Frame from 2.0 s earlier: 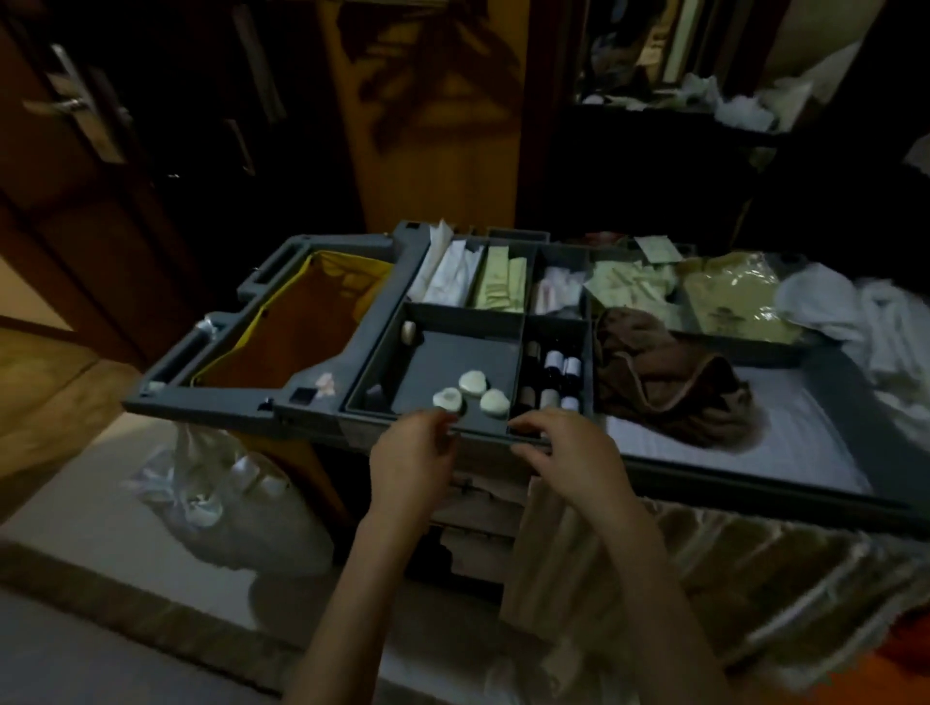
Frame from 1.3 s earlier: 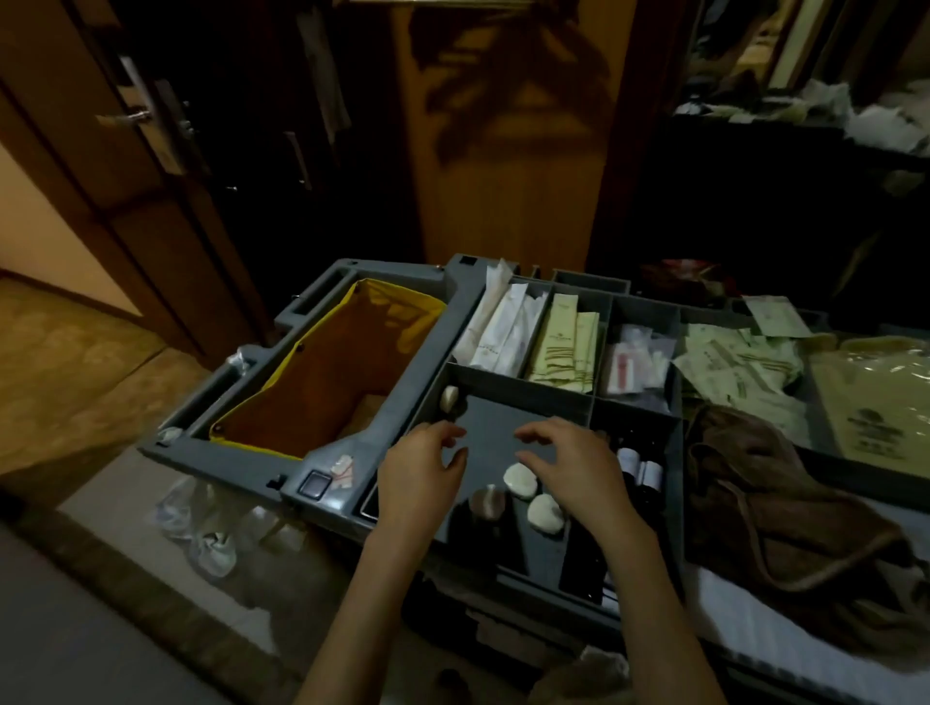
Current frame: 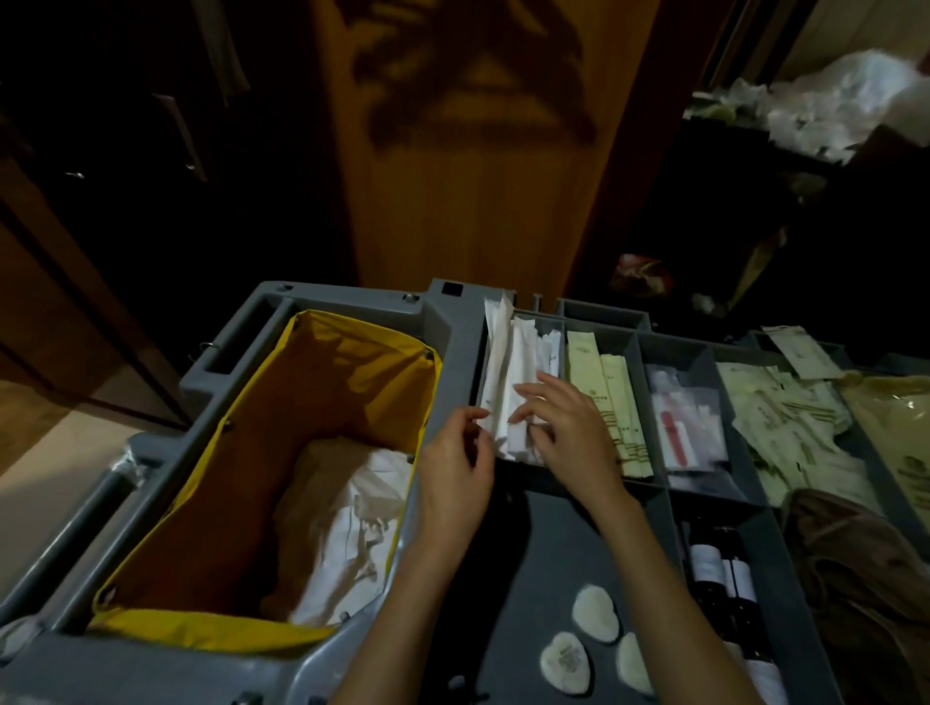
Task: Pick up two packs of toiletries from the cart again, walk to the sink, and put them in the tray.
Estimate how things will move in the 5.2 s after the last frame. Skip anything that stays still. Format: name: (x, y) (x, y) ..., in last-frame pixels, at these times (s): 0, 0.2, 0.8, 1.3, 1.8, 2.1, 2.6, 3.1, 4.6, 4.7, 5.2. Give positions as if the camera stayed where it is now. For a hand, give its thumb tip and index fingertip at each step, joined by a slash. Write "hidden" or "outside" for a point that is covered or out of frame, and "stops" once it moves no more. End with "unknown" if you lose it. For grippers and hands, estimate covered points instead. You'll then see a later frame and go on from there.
long white toiletry packet: (519, 381) (519, 381) (534, 376) (504, 406) (442, 413) (445, 415) (464, 422) (650, 496) outside outside hidden
long white toiletry packet: hidden hidden hidden hidden (514, 377) (514, 377) (554, 359) (757, 489) outside outside hidden
left hand: (482, 431)/(487, 410) (486, 429)/(489, 403) (541, 442)/(531, 400) (513, 421)/(521, 430) (443, 407)/(449, 396) (448, 408)/(455, 402) (468, 419)/(478, 412) (682, 488)/(692, 499) outside outside unknown
right hand: (539, 428)/(515, 424) (537, 427)/(514, 421) (522, 370)/(536, 358) (521, 357)/(516, 357) (508, 412)/(480, 387) (504, 409)/(492, 390) (546, 358)/(556, 355) (793, 445)/(807, 431) outside outside unknown

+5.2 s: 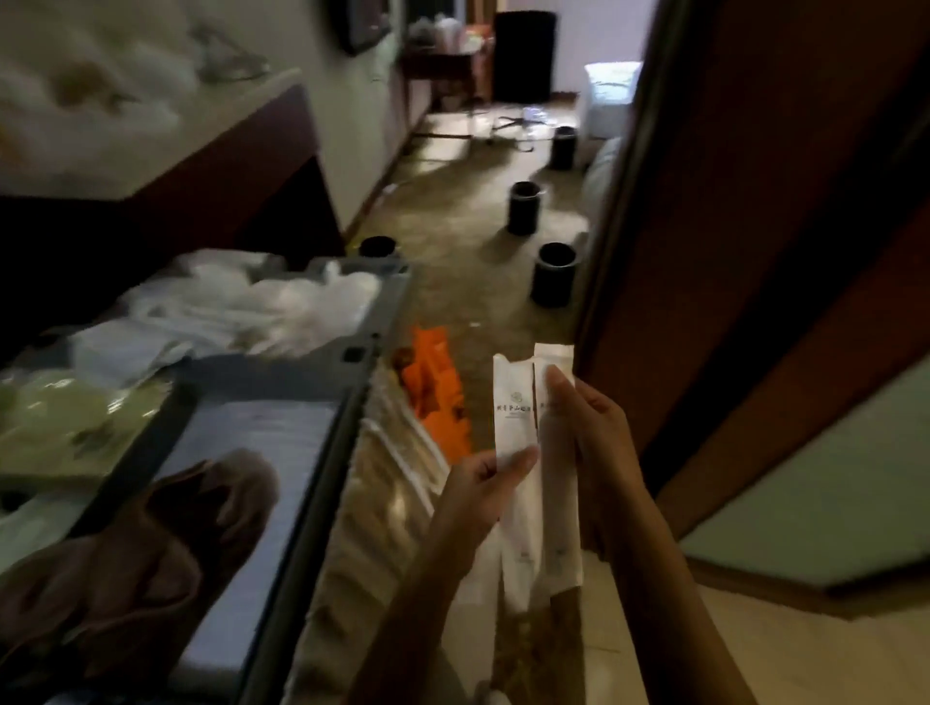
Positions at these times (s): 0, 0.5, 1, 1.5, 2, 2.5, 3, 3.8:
long white toiletry packet: (517, 483) (816, 518) outside outside outside outside outside outside
long white toiletry packet: (558, 468) (877, 549) outside outside outside outside outside outside
left hand: (534, 454)/(540, 466) (841, 489)/(840, 491) outside outside outside outside outside outside
right hand: (549, 375)/(529, 390) (923, 463)/(893, 454) outside outside outside outside outside outside

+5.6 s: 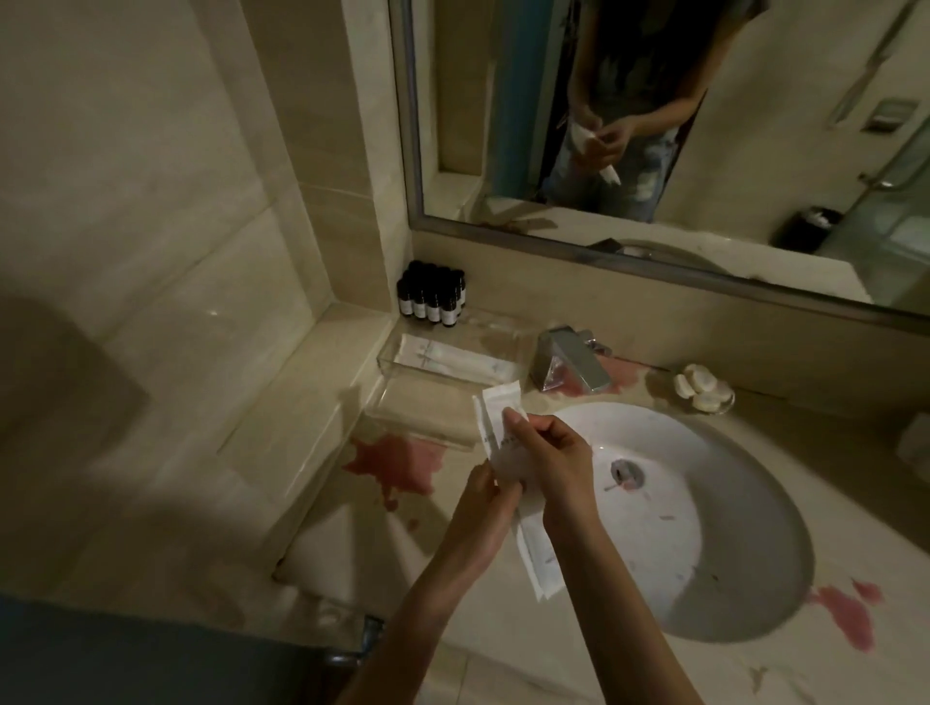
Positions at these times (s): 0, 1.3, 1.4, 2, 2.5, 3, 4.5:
long white toiletry packet: (514, 491) (431, 393) (434, 396) (444, 389) (445, 385) (447, 379) (454, 369)
long white toiletry packet: (525, 487) (438, 394) (442, 396) (450, 390) (451, 386) (453, 379) (459, 364)
right hand: (506, 416)/(511, 433) (473, 403)/(469, 410) (474, 401)/(468, 409) (479, 402)/(469, 406) (477, 398)/(469, 401) (482, 393)/(475, 394) (480, 386)/(481, 386)

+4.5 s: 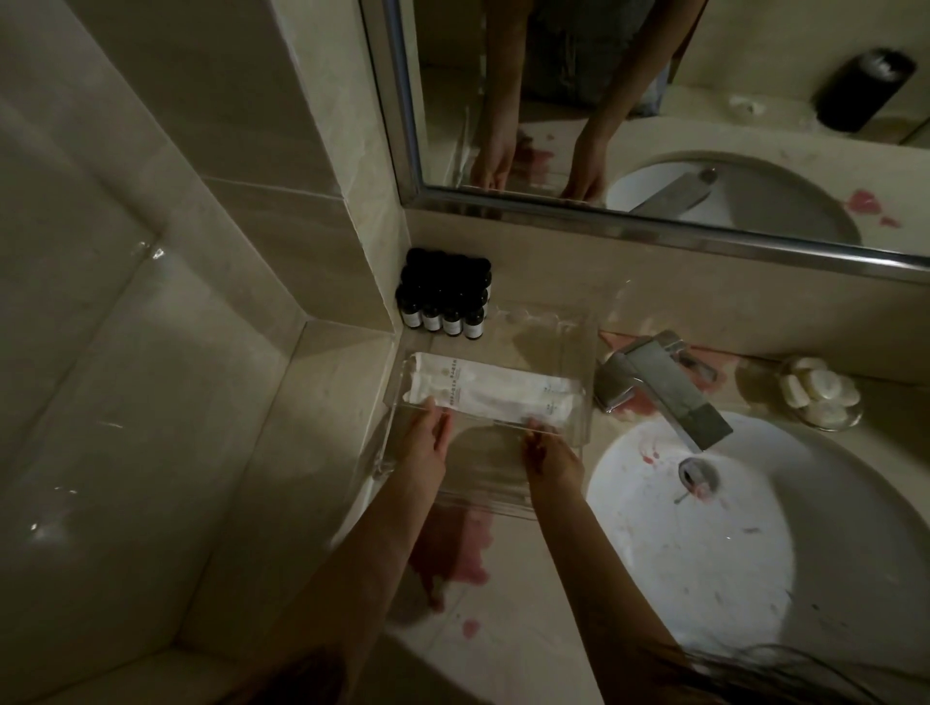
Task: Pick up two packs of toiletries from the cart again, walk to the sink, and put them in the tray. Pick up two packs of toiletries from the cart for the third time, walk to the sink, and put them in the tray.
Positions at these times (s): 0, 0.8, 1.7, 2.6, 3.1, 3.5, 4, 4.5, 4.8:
left hand: (433, 404)/(439, 407) (431, 413)/(442, 402) (438, 424)/(446, 424) (417, 521)/(418, 502) (400, 664)/(396, 631) outside outside unknown
right hand: (530, 426)/(529, 423) (527, 449)/(532, 436) (543, 453)/(539, 442) (544, 516)/(545, 501) (505, 592)/(495, 586) outside outside unknown

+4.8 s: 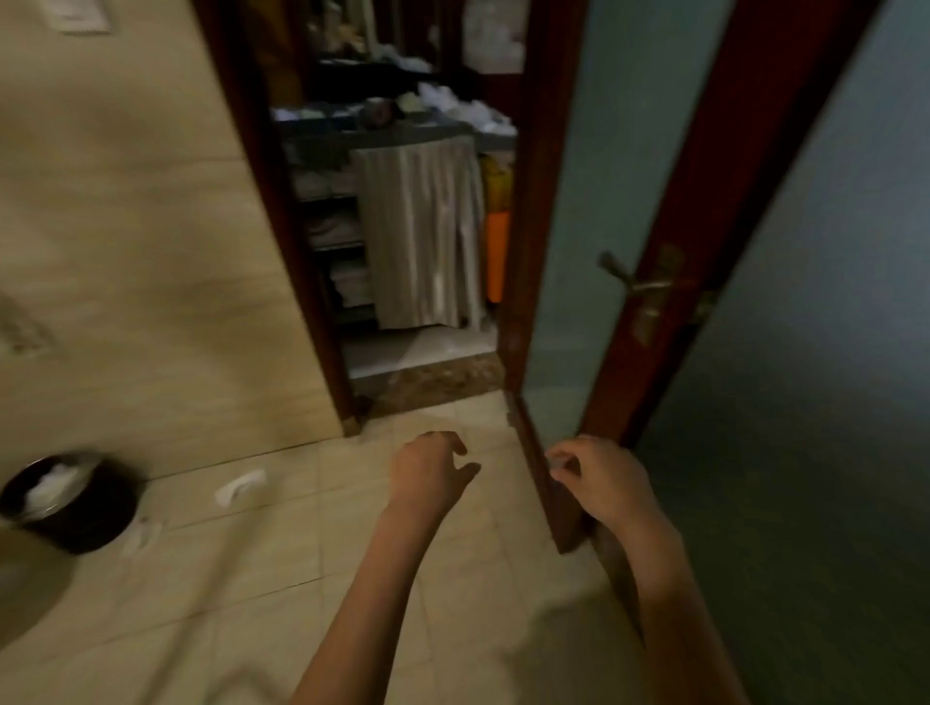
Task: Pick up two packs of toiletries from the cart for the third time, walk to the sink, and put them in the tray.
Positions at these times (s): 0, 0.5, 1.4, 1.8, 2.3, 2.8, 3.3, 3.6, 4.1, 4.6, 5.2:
left hand: (480, 457)/(465, 442) (338, 422)/(330, 412) (380, 244)/(377, 247) (384, 205)/(382, 203) (370, 165)/(367, 163) (335, 137)/(333, 134) (323, 113)/(320, 111) (318, 121)/(314, 119) (302, 116)/(300, 111) stops
right hand: (552, 460)/(542, 449) (397, 400)/(390, 392) (399, 235)/(399, 237) (399, 201)/(400, 203) (377, 158)/(376, 159) (350, 139)/(347, 140) (336, 110)/(334, 113) (330, 113)/(327, 114) (327, 114)/(325, 115) (321, 114)/(323, 114) (315, 114)/(324, 116)

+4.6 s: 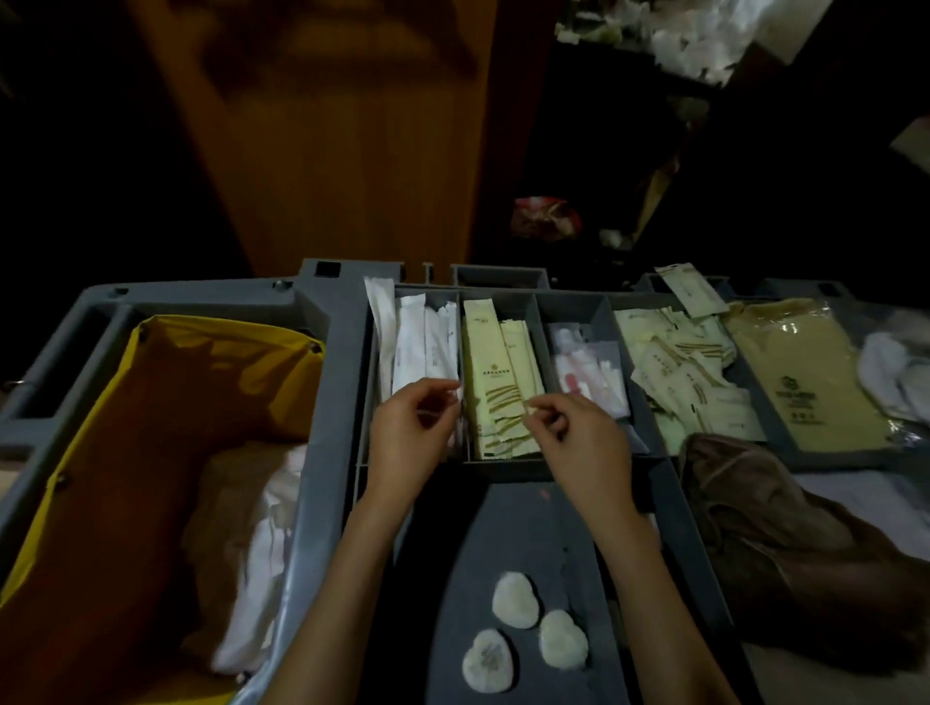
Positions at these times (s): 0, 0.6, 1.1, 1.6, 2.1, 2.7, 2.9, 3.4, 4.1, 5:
pale green toiletry packet: (493, 369) (493, 360) (443, 347) (433, 372) (440, 374) (455, 373) (459, 374) (566, 432) outside hidden
pale green toiletry packet: hidden hidden (479, 378) (479, 378) (477, 386) (482, 373) (485, 371) (699, 450) hidden hidden
left hand: (455, 402)/(460, 386) (448, 387)/(449, 370) (454, 372)/(457, 366) (437, 375)/(444, 370) (443, 379)/(452, 370) (456, 381)/(462, 370) (460, 384)/(466, 372) (571, 442)/(578, 448) outside unknown
right hand: (525, 416)/(529, 403) (499, 378)/(521, 373) (472, 387)/(462, 401) (493, 387)/(520, 361) (480, 390)/(502, 377) (489, 391)/(492, 371) (490, 393)/(493, 371) (669, 463)/(658, 436) outside unknown

